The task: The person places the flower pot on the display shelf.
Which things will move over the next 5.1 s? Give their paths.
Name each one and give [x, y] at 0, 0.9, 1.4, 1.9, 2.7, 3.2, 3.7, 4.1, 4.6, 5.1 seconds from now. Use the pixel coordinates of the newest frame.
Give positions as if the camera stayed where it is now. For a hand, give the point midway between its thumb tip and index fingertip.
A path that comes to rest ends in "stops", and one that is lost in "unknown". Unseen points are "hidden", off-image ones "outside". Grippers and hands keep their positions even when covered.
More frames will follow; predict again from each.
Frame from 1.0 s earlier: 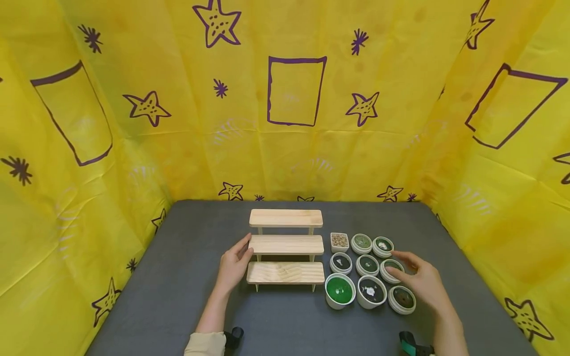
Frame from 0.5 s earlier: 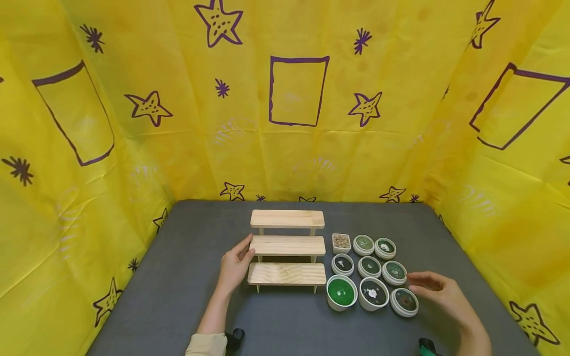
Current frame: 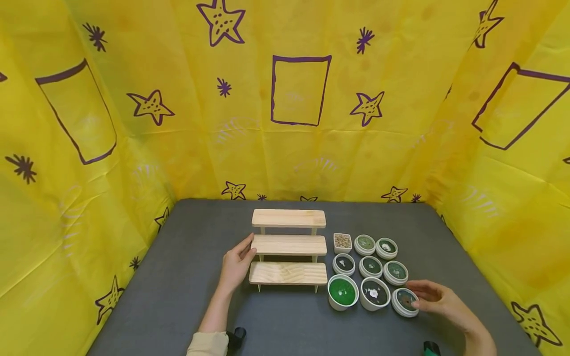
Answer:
small white pot with gray and brown filling: [405, 302] [405, 301] [410, 296] [404, 267] [339, 232] [309, 211] [278, 207] [267, 208] stops
right hand: [411, 297] [406, 303] [410, 297] [403, 268] [336, 233] [306, 211] [274, 206] [262, 206] stops

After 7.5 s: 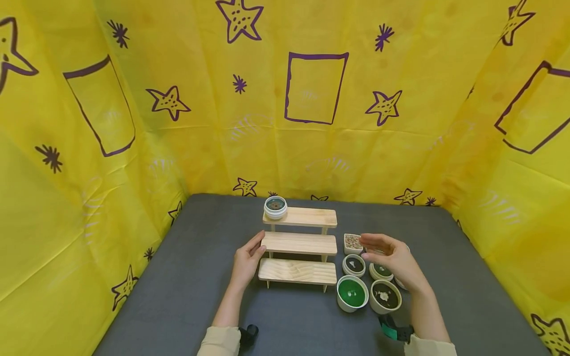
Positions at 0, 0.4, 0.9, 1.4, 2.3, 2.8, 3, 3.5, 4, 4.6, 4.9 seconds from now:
large white pot with black filling: [385, 297] [385, 297] [385, 297] [385, 297] [385, 296] [386, 294] [388, 291] [389, 279] [380, 261] [357, 234] [348, 224]
right hand: [361, 247] [379, 268] [388, 284] [386, 292] [384, 295] [385, 293] [387, 291] [389, 277] [380, 257] [357, 231] [346, 222]

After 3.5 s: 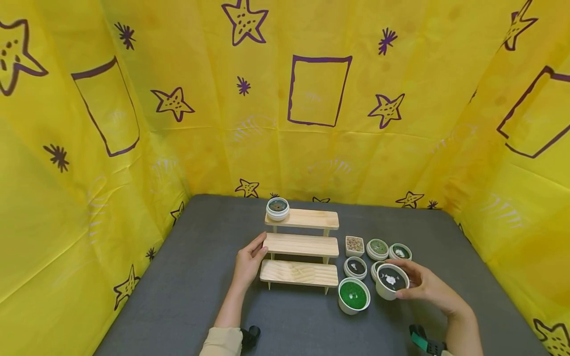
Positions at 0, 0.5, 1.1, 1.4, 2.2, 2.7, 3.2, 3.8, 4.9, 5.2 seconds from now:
large white pot with black filling: [391, 281] [382, 263] [360, 236] [351, 226] [322, 209] [309, 206] [305, 207] stops
right hand: [390, 279] [382, 259] [359, 233] [348, 223] [320, 205] [307, 201] [301, 201] [301, 202] [312, 206] [323, 208]

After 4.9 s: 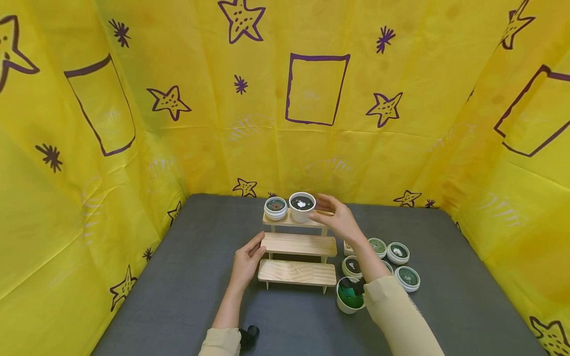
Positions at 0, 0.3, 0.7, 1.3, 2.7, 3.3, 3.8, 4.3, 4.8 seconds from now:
large white pot with bright green filling: [350, 296] [350, 296] [350, 296] [350, 296] [352, 295] [353, 296] [353, 296] [356, 292] [356, 280]
right hand: [310, 205] [321, 208] [334, 217] [346, 244] [354, 291] [353, 296] [354, 297] [357, 293] [357, 279]

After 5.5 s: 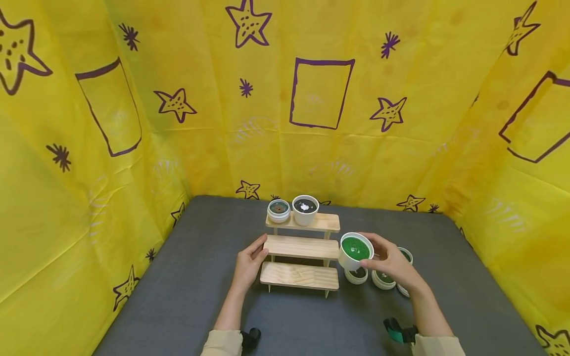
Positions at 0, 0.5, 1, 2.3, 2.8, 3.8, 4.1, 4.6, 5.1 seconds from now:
large white pot with bright green filling: [355, 251] [350, 227] [338, 210] [333, 211] stops
right hand: [357, 251] [352, 227] [340, 208] [335, 208] [335, 208] [345, 216] [357, 221] [385, 236] [407, 249]

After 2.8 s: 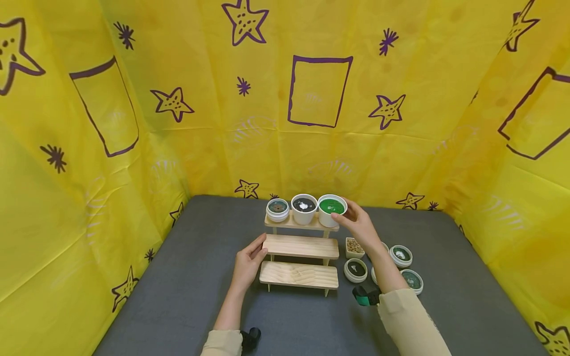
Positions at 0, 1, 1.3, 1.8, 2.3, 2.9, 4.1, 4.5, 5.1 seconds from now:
right hand: [334, 207] [344, 215] [356, 220] [384, 235] [407, 247] [419, 264] [412, 278] stops

